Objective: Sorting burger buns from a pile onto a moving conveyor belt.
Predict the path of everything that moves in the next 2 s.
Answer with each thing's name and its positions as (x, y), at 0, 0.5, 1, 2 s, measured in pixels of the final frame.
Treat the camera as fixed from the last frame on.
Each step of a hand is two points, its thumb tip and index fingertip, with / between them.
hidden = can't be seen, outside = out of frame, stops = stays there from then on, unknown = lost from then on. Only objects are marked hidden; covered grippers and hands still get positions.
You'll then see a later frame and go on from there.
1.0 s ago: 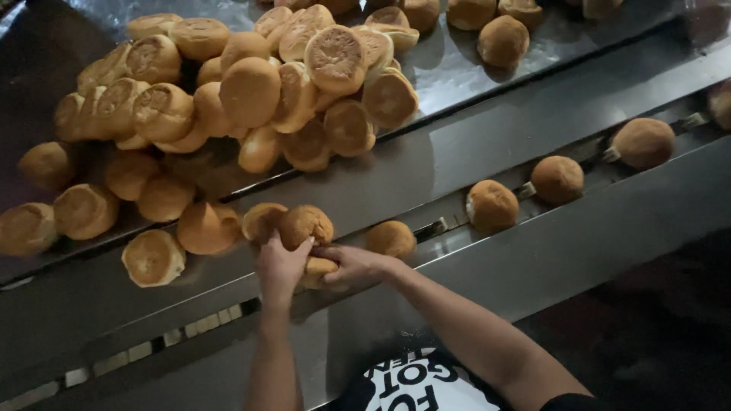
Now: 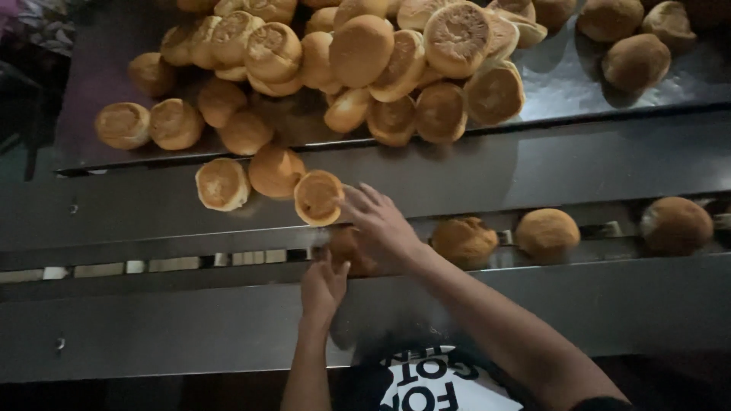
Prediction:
golden domed burger bun: (353, 250) (382, 231) stops
golden burger bun: (319, 198) (320, 250) (360, 250) (429, 221)
smooth orange-brown burger bun: (276, 171) (279, 171) (267, 259) (345, 244)
pale-rimmed burger bun: (223, 184) (223, 184) (223, 184) (209, 248)
smooth round burger bun: (246, 131) (246, 131) (246, 131) (267, 133)
left hand: (343, 258)/(325, 252) (300, 190)/(269, 161) (275, 286)/(265, 258) (207, 246)/(201, 252)
right hand: (358, 233)/(338, 204) (322, 237)/(336, 231) (376, 270)/(369, 252) (268, 151)/(268, 136)

